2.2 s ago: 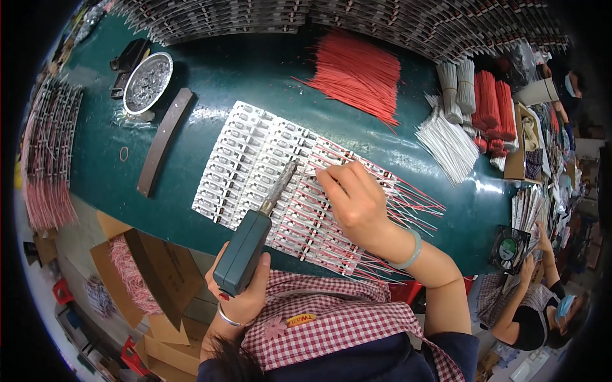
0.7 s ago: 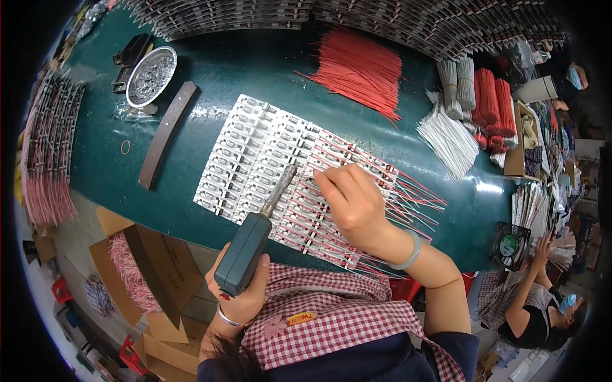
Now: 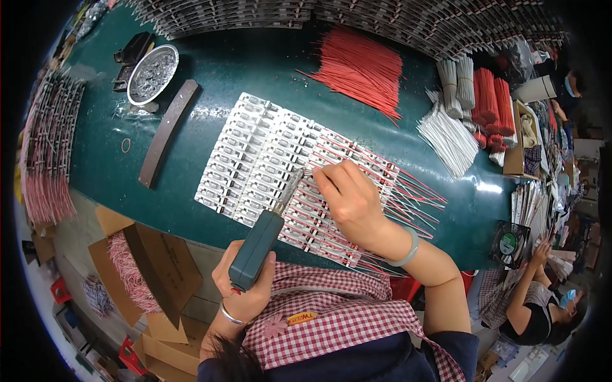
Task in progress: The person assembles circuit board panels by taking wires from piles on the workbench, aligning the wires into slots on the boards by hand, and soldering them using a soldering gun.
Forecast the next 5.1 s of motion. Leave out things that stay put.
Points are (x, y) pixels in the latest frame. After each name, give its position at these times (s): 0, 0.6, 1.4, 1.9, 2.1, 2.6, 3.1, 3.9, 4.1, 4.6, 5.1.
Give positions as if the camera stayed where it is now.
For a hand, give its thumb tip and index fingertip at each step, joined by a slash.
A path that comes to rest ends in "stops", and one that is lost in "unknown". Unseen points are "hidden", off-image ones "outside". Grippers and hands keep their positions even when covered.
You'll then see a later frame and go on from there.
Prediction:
green soldering gun: (263, 235) (248, 242) (250, 243) (257, 241) (258, 241) (250, 246) (262, 242) (249, 249) (254, 249) (259, 251) (251, 252)
small bunch of white wires: (310, 169) (312, 167) (306, 179) (307, 179) (307, 179) (308, 177) (307, 178) (304, 186) stops
left hand: (269, 257)/(261, 248) (262, 261)/(252, 249) (260, 263)/(251, 251) (265, 262)/(257, 253) (264, 262)/(257, 256) (260, 266)/(252, 256) (266, 262)/(259, 254) (258, 269)/(250, 257) stops
right hand: (327, 193)/(320, 171) (327, 193)/(321, 170) (324, 200)/(316, 181) (323, 202)/(316, 181) (323, 201)/(317, 182) (324, 199)/(315, 179) (323, 203)/(316, 180) (320, 205)/(314, 187) stops

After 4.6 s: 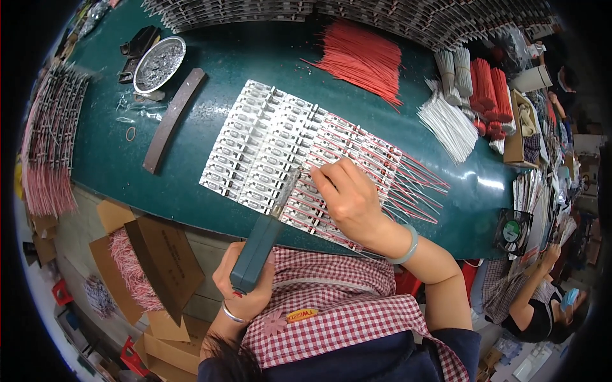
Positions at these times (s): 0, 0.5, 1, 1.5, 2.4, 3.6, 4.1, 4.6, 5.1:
green soldering gun: (263, 237) (256, 238) (252, 243) (259, 242) (226, 234) (218, 247) (243, 251) (255, 247) (247, 255)
small bunch of white wires: hidden hidden hidden hidden hidden (380, 128) (302, 183) stops
left hand: (269, 258)/(260, 249) (265, 259)/(256, 247) (261, 263)/(253, 251) (263, 263)/(257, 259) (241, 253)/(229, 236) (242, 268)/(224, 245) (258, 268)/(249, 256) (262, 268)/(255, 259) (258, 272)/(251, 262)
right hand: (325, 191)/(319, 171) (325, 191)/(319, 171) (321, 195)/(315, 176) (319, 194)/(315, 177) (426, 129)/(428, 123) (397, 143)/(388, 133) (319, 203)/(310, 186) stops

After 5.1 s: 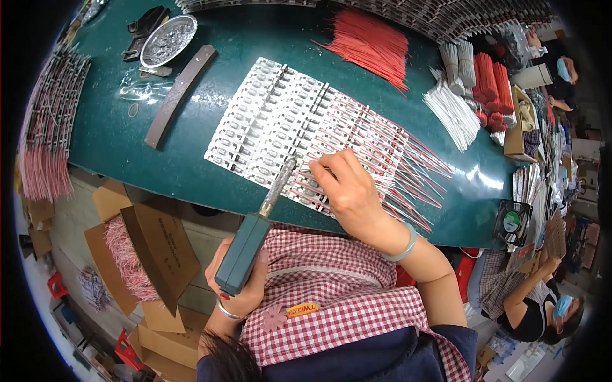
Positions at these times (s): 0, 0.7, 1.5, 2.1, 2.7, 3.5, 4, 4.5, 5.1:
green soldering gun: (250, 237) (253, 238) (248, 243) (250, 245) (259, 243) (247, 249) (255, 249) (241, 256) (246, 254)
small bunch of white wires: (308, 162) (305, 168) (305, 168) (301, 178) (302, 176) (299, 184) stops
left hand: (260, 255)/(254, 244) (262, 258)/(253, 246) (259, 261)/(251, 251) (258, 263)/(251, 253) (263, 261)/(254, 254) (257, 268)/(249, 257) (263, 267)/(252, 254) (254, 272)/(245, 261) (256, 271)/(248, 261)
right hand: (325, 185)/(316, 165) (320, 190)/(314, 170) (319, 191)/(312, 171) (320, 196)/(307, 178) (319, 195)/(307, 177) (317, 202)/(305, 185) (315, 202)/(305, 184) (316, 200)/(305, 184) (317, 203)/(310, 185)

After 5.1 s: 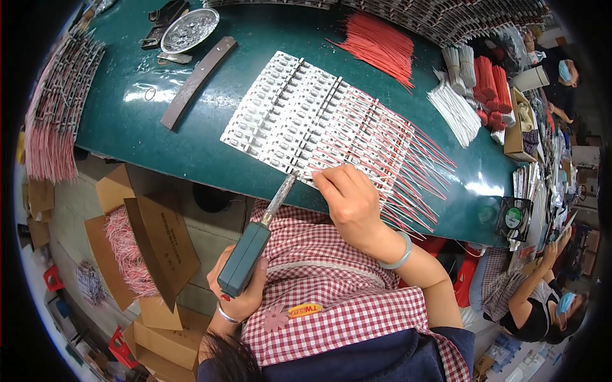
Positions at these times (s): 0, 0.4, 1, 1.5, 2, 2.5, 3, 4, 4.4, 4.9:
green soldering gun: (251, 244) (260, 238) (251, 242) (261, 236) (253, 243) (251, 246) (257, 243) (216, 237) (226, 240) (228, 238)
small bunch of white wires: (311, 173) (312, 174) (310, 173) (310, 174) (310, 174) (306, 182) (306, 180) (271, 166) stops
left hand: (261, 264)/(253, 252) (266, 256)/(259, 245) (261, 259)/(255, 252) (265, 255)/(259, 248) (263, 261)/(256, 251) (261, 265)/(254, 255) (263, 262)/(257, 254) (232, 254)/(219, 236) (237, 256)/(228, 245) (237, 253)/(230, 243)
right hand: (325, 193)/(319, 174) (325, 193)/(318, 175) (325, 194)/(318, 176) (325, 192)/(318, 175) (326, 193)/(317, 175) (321, 200)/(315, 181) (322, 197)/(311, 180) (289, 186)/(278, 164) stops

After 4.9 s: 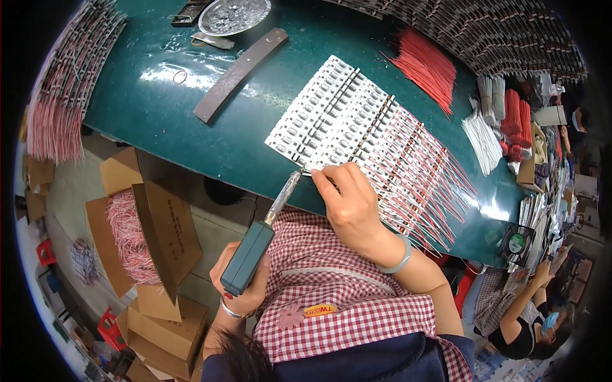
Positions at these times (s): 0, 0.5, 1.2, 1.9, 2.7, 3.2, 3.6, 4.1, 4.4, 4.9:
green soldering gun: (254, 243) (247, 246) (253, 240) (264, 234) (260, 230) (265, 227) (257, 231) (264, 223) (269, 219) (240, 225)
small bunch of white wires: (311, 172) (311, 171) (317, 171) (317, 165) (322, 160) (321, 158) (322, 158) (330, 150) (329, 150) hidden
left hand: (263, 258)/(257, 248) (260, 261)/(253, 251) (265, 258)/(257, 244) (271, 255)/(265, 244) (271, 248)/(265, 235) (274, 246)/(268, 237) (270, 247)/(265, 235) (275, 241)/(269, 228) (279, 237)/(273, 227) (256, 239)/(246, 221)
right hand: (325, 192)/(319, 170) (325, 192)/(320, 171) (333, 185)/(324, 170) (332, 186)/(325, 165) (336, 175)/(327, 158) (336, 179)/(330, 158) (335, 181)/(330, 159) (340, 169)/(337, 150) (338, 170)/(336, 151) (353, 174)/(348, 153)

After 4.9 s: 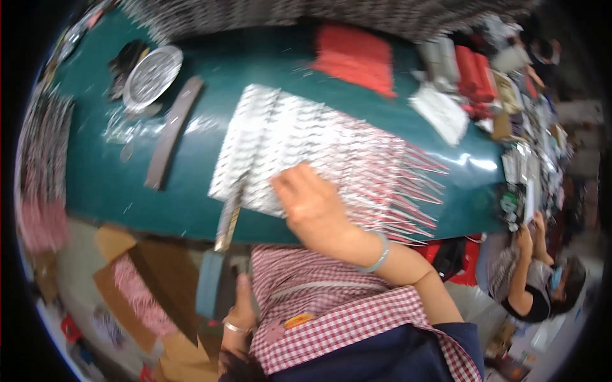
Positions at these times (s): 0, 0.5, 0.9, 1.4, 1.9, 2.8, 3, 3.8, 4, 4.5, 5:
green soldering gun: (213, 268) (207, 262) (206, 265) (205, 268) (208, 266) (230, 261) stops
small bunch of white wires: hidden hidden hidden (387, 122) (263, 180) (259, 183) (259, 183) (259, 175) stops
left hand: (231, 276)/(218, 263) (230, 271)/(215, 255) (230, 274)/(215, 258) (227, 274)/(210, 260) (231, 278)/(209, 261) (243, 276)/(235, 268) stops
right hand: (290, 197)/(276, 180) (420, 117)/(421, 115) (425, 117)/(422, 110) (397, 129)/(395, 126) (291, 188)/(266, 176) (279, 202)/(263, 180) (279, 203)/(263, 181) (279, 192)/(264, 171) stops

